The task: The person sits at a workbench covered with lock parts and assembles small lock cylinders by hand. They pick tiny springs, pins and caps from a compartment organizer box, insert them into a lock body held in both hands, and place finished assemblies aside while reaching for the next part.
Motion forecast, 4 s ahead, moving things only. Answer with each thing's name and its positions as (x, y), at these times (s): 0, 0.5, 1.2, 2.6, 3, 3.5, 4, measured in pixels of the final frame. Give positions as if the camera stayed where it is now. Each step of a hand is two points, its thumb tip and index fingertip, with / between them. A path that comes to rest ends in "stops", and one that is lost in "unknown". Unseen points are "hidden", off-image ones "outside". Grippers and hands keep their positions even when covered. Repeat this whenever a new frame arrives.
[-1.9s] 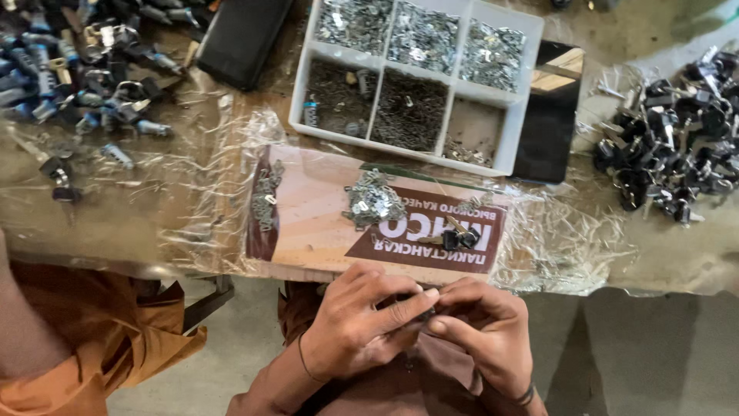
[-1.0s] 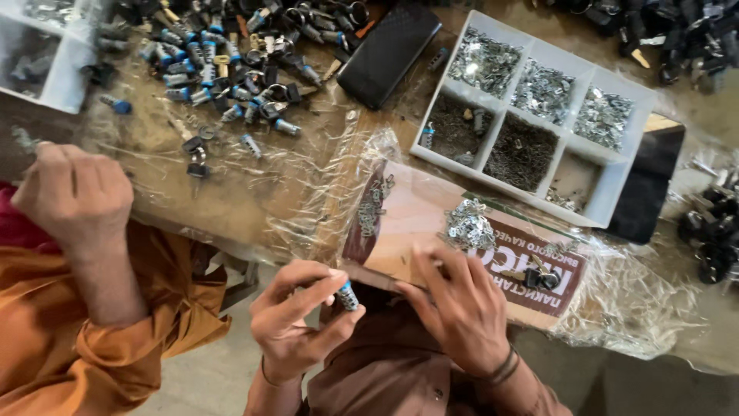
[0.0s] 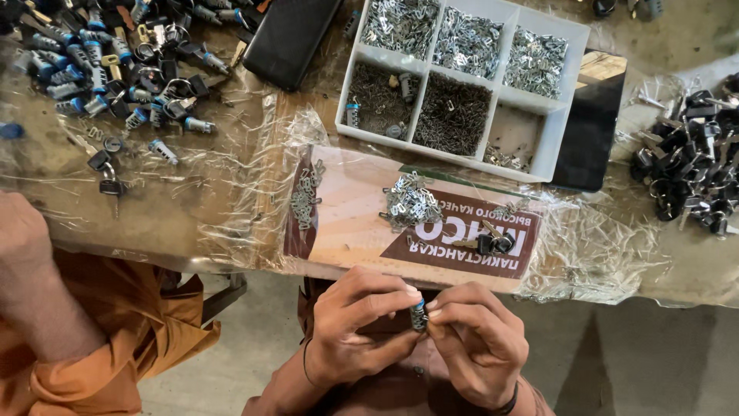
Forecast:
blue-capped lock cylinder: (418, 314) (424, 315) (410, 304) (428, 314) (290, 289) (370, 287) (412, 306)
left hand: (417, 327)/(414, 295) (418, 327)/(423, 300) (411, 319)/(406, 285) (424, 332)/(424, 298) (306, 301)/(277, 274) (375, 301)/(361, 269) (410, 323)/(409, 286)
right hand: (429, 317)/(436, 312) (432, 330)/(439, 311) (435, 301)/(441, 294) (445, 305)/(438, 287) (324, 260)/(331, 206) (402, 304)/(403, 294) (422, 307)/(433, 302)

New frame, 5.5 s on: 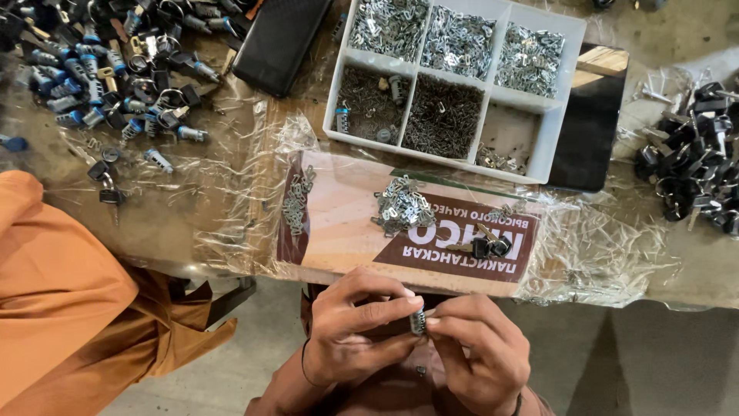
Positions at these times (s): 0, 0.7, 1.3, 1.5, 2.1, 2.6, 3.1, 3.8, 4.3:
blue-capped lock cylinder: (417, 320) (431, 313) (405, 289) (409, 295) (403, 300) hidden hidden hidden hidden
black-headed keys on a ring: (490, 246) (490, 246) (479, 298) (464, 298) (441, 301) hidden hidden hidden hidden
blue-capped lock cylinder: (387, 134) (387, 134) (387, 134) (387, 134) (387, 134) (387, 134) (387, 134) (387, 134) (421, 164)
left hand: (415, 333)/(416, 299) (416, 325)/(433, 297) (402, 295)/(401, 278) (406, 300)/(405, 281) (404, 308)/(386, 283) (359, 275)/(337, 243) (374, 264)/(359, 232) (457, 214)/(471, 186) (380, 136)/(377, 128)
right hand: (426, 320)/(435, 316) (434, 309)/(441, 296) (476, 302)/(484, 284) (458, 305)/(468, 293) (432, 312)/(433, 294) (566, 214)/(586, 151) (654, 122)/(682, 104) (632, 208)/(650, 208) (604, 129)/(624, 111)

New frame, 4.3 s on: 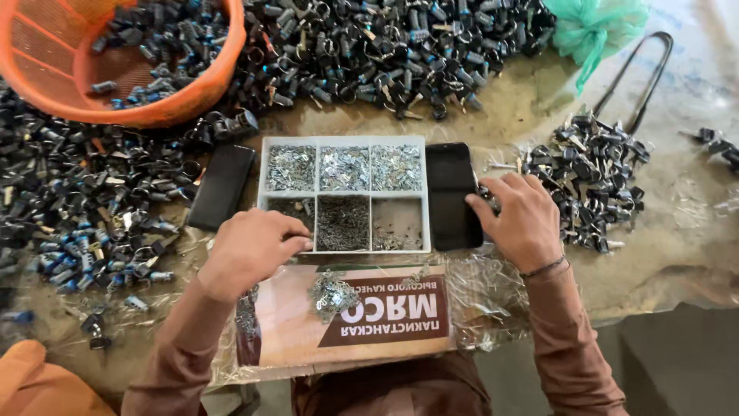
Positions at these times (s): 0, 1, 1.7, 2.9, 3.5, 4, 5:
blue-capped lock cylinder: (335, 261) (399, 297) (363, 286) (333, 236) (344, 243) (332, 240) (348, 246)
left hand: (307, 242)/(307, 236) (392, 311)/(377, 291) (357, 294)/(350, 270) (340, 244)/(322, 213) (339, 245)/(326, 218) (342, 251)/(319, 221) (340, 256)/(326, 228)
right hand: (474, 196)/(484, 181) (408, 303)/(408, 276) (363, 297)/(372, 284) (355, 233)/(353, 233) (358, 242)/(355, 232) (360, 239)/(354, 235) (356, 235)/(356, 228)

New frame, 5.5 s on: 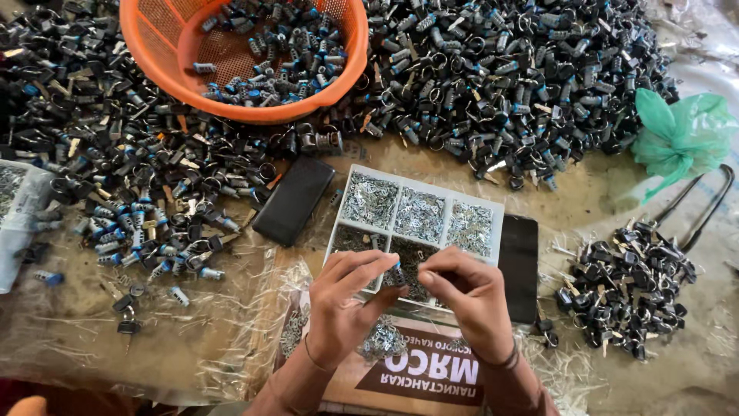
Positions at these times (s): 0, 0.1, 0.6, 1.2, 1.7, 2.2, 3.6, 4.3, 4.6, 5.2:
right hand: (423, 273)/(421, 267) (422, 283)/(416, 280) (418, 288)/(412, 289) (412, 260)/(415, 245) (413, 265)/(416, 254) (410, 278)/(409, 270) (405, 262)/(405, 250) (408, 261)/(411, 253) (405, 262)/(405, 253) (412, 274)/(411, 272)

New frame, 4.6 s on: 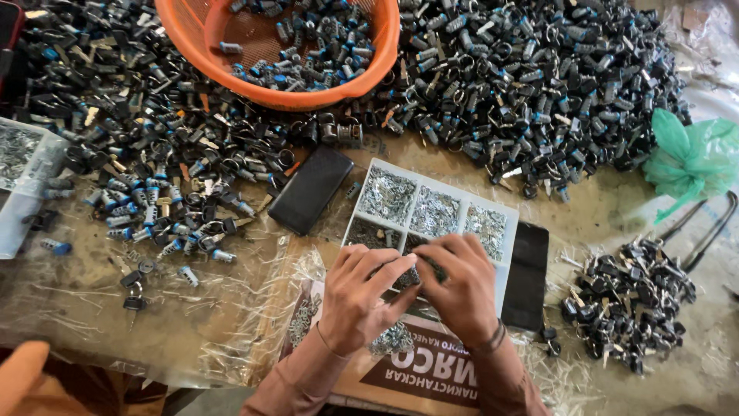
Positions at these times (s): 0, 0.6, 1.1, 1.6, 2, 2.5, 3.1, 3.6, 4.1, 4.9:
blue-capped lock cylinder: (408, 276) (412, 278) (410, 275) (411, 275) (411, 283) (400, 294) (377, 394) outside outside outside
black-headed keys on a ring: (551, 341) (551, 341) (551, 341) (551, 341) (551, 341) (540, 341) (531, 340) (541, 358) stops
left hand: (416, 283)/(408, 257) (416, 288)/(413, 257) (416, 284)/(413, 257) (416, 284)/(413, 255) (412, 287)/(413, 263) (406, 308)/(394, 277) (378, 403)/(383, 396) outside outside outside
right hand: (418, 259)/(420, 251) (425, 272)/(423, 270) (419, 262)/(424, 246) (425, 277)/(425, 272) (415, 287)/(421, 278) (503, 331)/(518, 314) (535, 348)/(540, 335) outside outside/(396, 413) (401, 415)/(394, 404)

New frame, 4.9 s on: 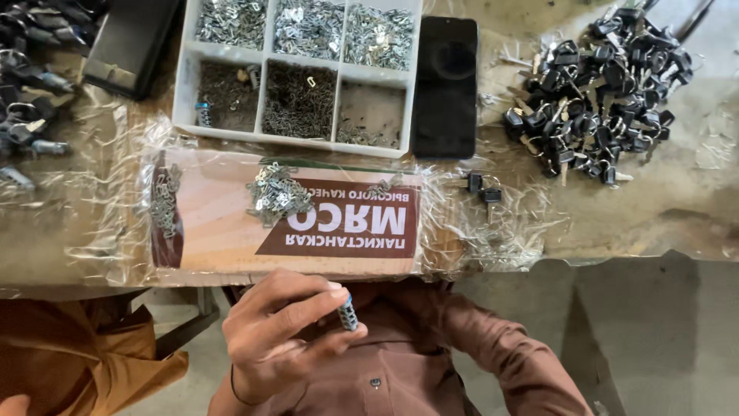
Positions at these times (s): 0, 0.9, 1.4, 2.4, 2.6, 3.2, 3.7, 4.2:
blue-capped lock cylinder: (346, 311) (333, 299) (302, 294) (300, 269) (230, 273) (178, 295) (269, 304) (225, 289)
left hand: (366, 329)/(342, 290) (345, 317)/(325, 279) (316, 311)/(291, 275) (313, 285)/(288, 253) (243, 283)/(205, 258) (203, 303)/(155, 284) (286, 322)/(255, 287) (244, 301)/(205, 274)
right hand: (365, 294)/(359, 286) (378, 299)/(376, 292) (387, 299)/(386, 293) (338, 284)/(340, 276) (288, 292)/(288, 275) (217, 273)/(210, 202) (296, 298)/(296, 289) (251, 273)/(232, 252)

